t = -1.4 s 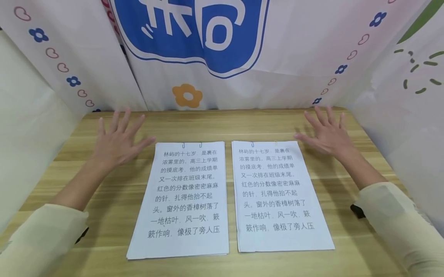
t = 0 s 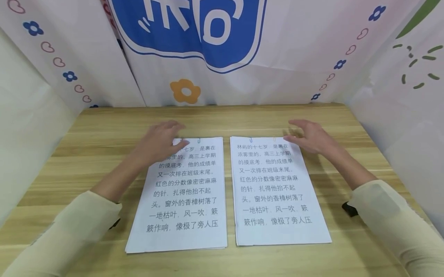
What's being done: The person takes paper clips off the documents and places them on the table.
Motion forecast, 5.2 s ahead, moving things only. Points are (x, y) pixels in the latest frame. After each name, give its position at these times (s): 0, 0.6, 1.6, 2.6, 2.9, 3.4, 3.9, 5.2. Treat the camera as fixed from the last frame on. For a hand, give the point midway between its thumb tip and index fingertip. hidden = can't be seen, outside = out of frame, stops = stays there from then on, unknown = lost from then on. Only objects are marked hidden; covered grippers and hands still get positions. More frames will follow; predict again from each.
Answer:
left hand: (181, 135) (199, 137) (224, 139) (234, 139) (232, 138) stops
right hand: (280, 129) (281, 133) (279, 139) (278, 142) (277, 142) (277, 142) (277, 141) (286, 134)

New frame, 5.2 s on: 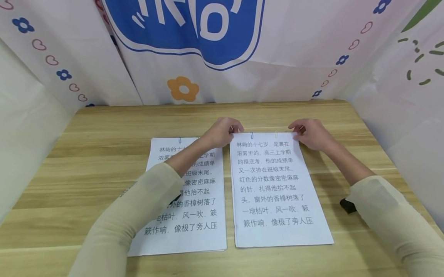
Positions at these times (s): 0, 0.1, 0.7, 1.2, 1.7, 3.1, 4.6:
right hand: (286, 133) (287, 132) (288, 133) (288, 132) (284, 131) (272, 129) (272, 129)

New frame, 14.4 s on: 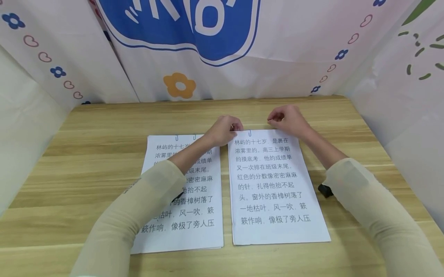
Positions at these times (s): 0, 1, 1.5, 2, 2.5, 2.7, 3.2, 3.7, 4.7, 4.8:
right hand: (263, 122) (248, 128) stops

